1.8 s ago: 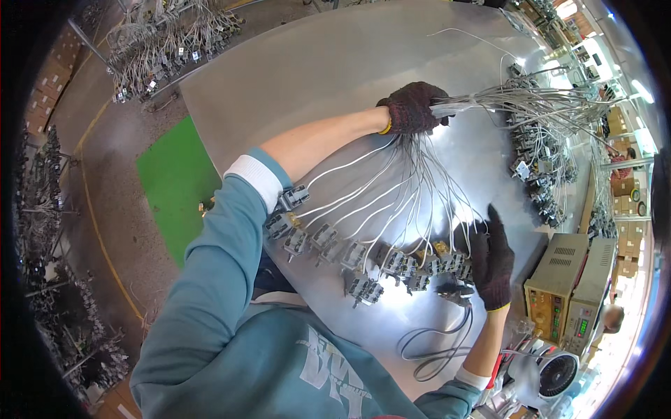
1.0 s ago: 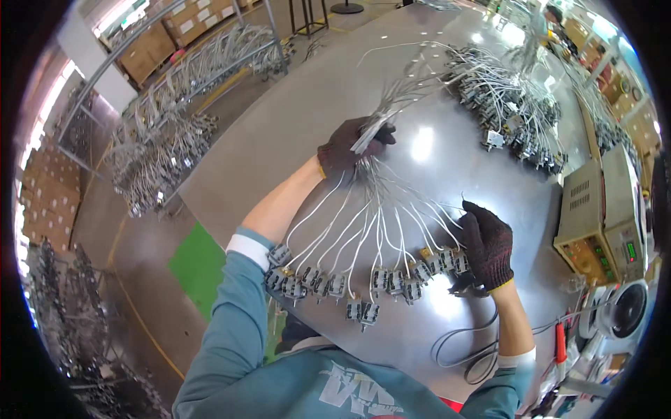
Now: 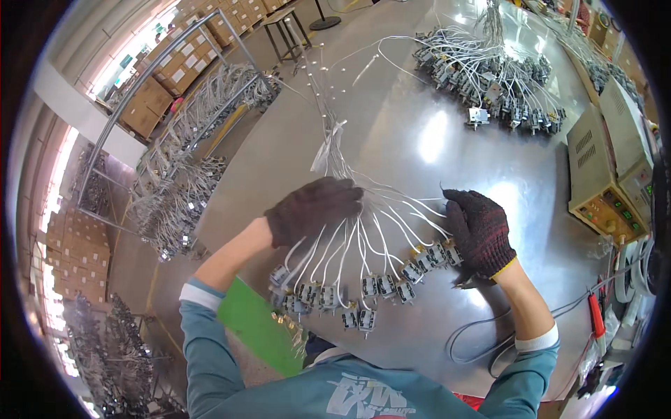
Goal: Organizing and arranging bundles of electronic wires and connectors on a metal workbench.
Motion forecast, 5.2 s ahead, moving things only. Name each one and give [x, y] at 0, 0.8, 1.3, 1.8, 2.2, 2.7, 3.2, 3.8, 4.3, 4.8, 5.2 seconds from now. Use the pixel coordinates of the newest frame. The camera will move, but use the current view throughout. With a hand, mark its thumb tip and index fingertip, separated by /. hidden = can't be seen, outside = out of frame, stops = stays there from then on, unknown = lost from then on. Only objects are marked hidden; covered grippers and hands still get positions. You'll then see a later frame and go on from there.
bundle of white wires with metal connectors: [354, 233] [404, 229] [400, 231] stops
black test probe with grey cable: [472, 282] [472, 282] [472, 282] [472, 282] [472, 282] [468, 301] [442, 314] [529, 223] [521, 217] [513, 227] [516, 249]
left hand: [333, 214]/[357, 197] [410, 187]/[419, 179] [401, 191]/[413, 186] [396, 192]/[415, 184] [393, 191]/[414, 184] [393, 188]/[414, 182] [396, 193]/[419, 178] [403, 188]/[418, 181] stops
right hand: [455, 205]/[453, 194] [474, 194]/[469, 189] [469, 202]/[463, 197] [526, 227]/[522, 209] [491, 285]/[498, 255] [476, 308]/[470, 289] [460, 328]/[438, 314] [523, 223]/[525, 213] [513, 223]/[515, 207] [508, 236]/[505, 216] [512, 250]/[512, 234]

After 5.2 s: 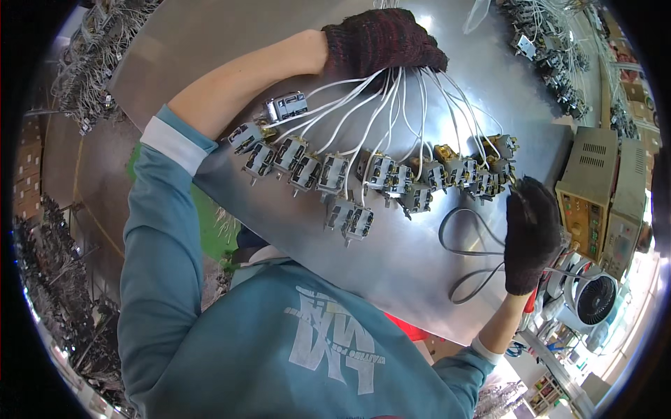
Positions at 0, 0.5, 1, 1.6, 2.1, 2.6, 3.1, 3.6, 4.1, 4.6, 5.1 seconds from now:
bundle of white wires with metal connectors: [391, 115] [393, 116] [396, 115] [400, 114] [407, 112] [411, 111] [414, 111] [410, 110] [413, 111] [415, 110] [422, 106]
black test probe with grey cable: [523, 201] [522, 202] [529, 191] [517, 194] [508, 192] [511, 179] [511, 184] [490, 180] [483, 180] [484, 180] [504, 202]
left hand: [414, 58]/[438, 62] [412, 57]/[441, 61] [398, 64]/[442, 53] [404, 58]/[438, 53] [393, 67]/[439, 49] [391, 63]/[439, 49] [394, 68]/[439, 47] [389, 66]/[439, 47] [398, 67]/[438, 44] [398, 69]/[437, 44] [398, 67]/[431, 39]
right hand: [518, 199]/[526, 184] [517, 201]/[523, 185] [524, 192]/[530, 175] [513, 193]/[518, 177] [504, 193]/[509, 174] [505, 176]/[512, 156] [501, 183]/[506, 162] [486, 185]/[489, 165] [483, 189]/[482, 168] [484, 189]/[485, 167] [494, 197]/[498, 175]

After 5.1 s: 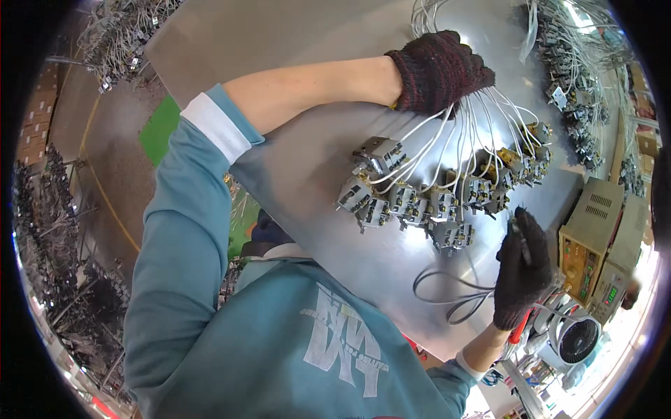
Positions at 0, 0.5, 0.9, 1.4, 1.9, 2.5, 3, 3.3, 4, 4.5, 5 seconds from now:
bundle of white wires with metal connectors: [461, 137] [465, 138] [469, 136] [471, 135] [473, 133] [475, 131] [476, 130] [477, 130] [473, 123] [477, 121] [481, 118]
black test probe with grey cable: [521, 239] [515, 225] [507, 213] [521, 228] [499, 213] [510, 257] [513, 251] [503, 245] [501, 246] [512, 239] [502, 219]
left hand: [447, 96]/[482, 77] [446, 96]/[480, 71] [447, 99]/[480, 69] [454, 96]/[481, 71] [448, 97]/[479, 67] [452, 89]/[475, 64] [450, 84]/[473, 63] [452, 86]/[475, 61] [454, 81]/[471, 58] [446, 81]/[457, 60] [445, 86]/[460, 60]
right hand: [511, 232]/[518, 214] [511, 225]/[518, 208] [506, 214]/[512, 197] [512, 219]/[518, 201] [499, 212]/[501, 193] [500, 252]/[508, 235] [501, 245]/[509, 230] [501, 245]/[507, 229] [497, 245]/[505, 228] [510, 243]/[515, 225] [498, 226]/[505, 204]

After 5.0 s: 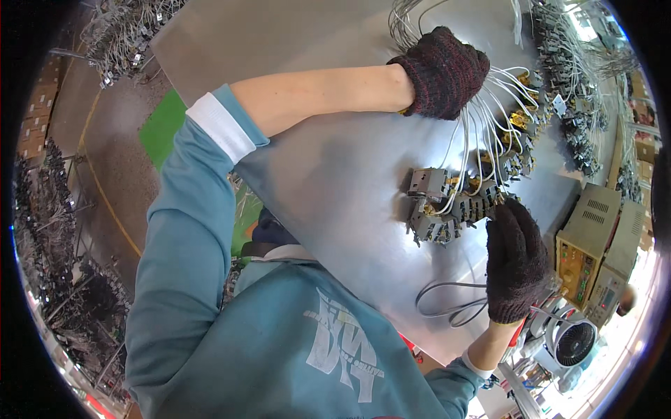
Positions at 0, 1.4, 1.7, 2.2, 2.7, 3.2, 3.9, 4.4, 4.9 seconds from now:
bundle of white wires with metal connectors: [482, 124] [484, 122] [483, 118] [483, 119] [484, 121] [480, 126] [484, 117] [492, 102] [493, 107]
black test probe with grey cable: [502, 222] [491, 232] [501, 237] [484, 228] [472, 251] [476, 245] [483, 237] [505, 237] [494, 247]
left hand: [449, 91]/[463, 67] [447, 89]/[459, 63] [445, 83]/[455, 57] [446, 84]/[456, 57] [447, 82]/[456, 59] [439, 129]/[501, 132] [396, 192]/[480, 189] [446, 198]/[494, 193] [458, 206]/[495, 194]
right hand: [498, 229]/[505, 208] [488, 235]/[490, 216] [487, 234]/[493, 216] [477, 231]/[480, 215] [467, 255]/[470, 239] [471, 254]/[473, 236] [478, 243]/[482, 228] [498, 242]/[506, 225] [491, 248]/[497, 233]

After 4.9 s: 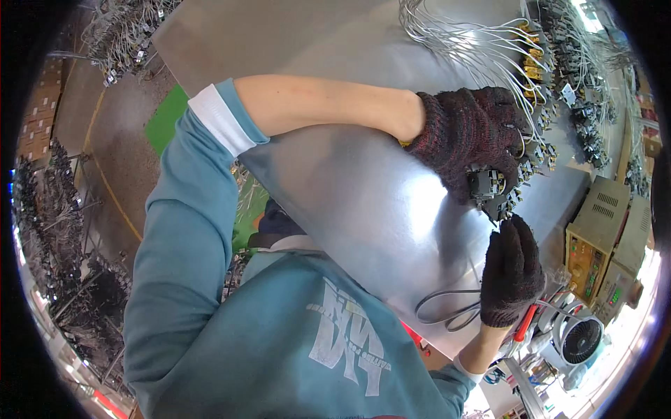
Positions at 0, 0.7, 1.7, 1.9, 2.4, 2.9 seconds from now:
bundle of white wires with metal connectors: [503, 94] [497, 87] [495, 90] [500, 82] [474, 147] [479, 146]
black test probe with grey cable: [504, 239] [518, 214] [561, 231] [520, 227] hidden hidden
left hand: [468, 195]/[506, 183] [475, 195]/[511, 182] [469, 79]/[498, 24] [472, 79]/[494, 28] [462, 116]/[503, 102] [485, 86]/[512, 84]
right hand: [501, 239]/[508, 223] [515, 210]/[519, 194] [558, 228]/[562, 215] [552, 219]/[557, 211] [505, 149]/[535, 97] [484, 135]/[505, 103]

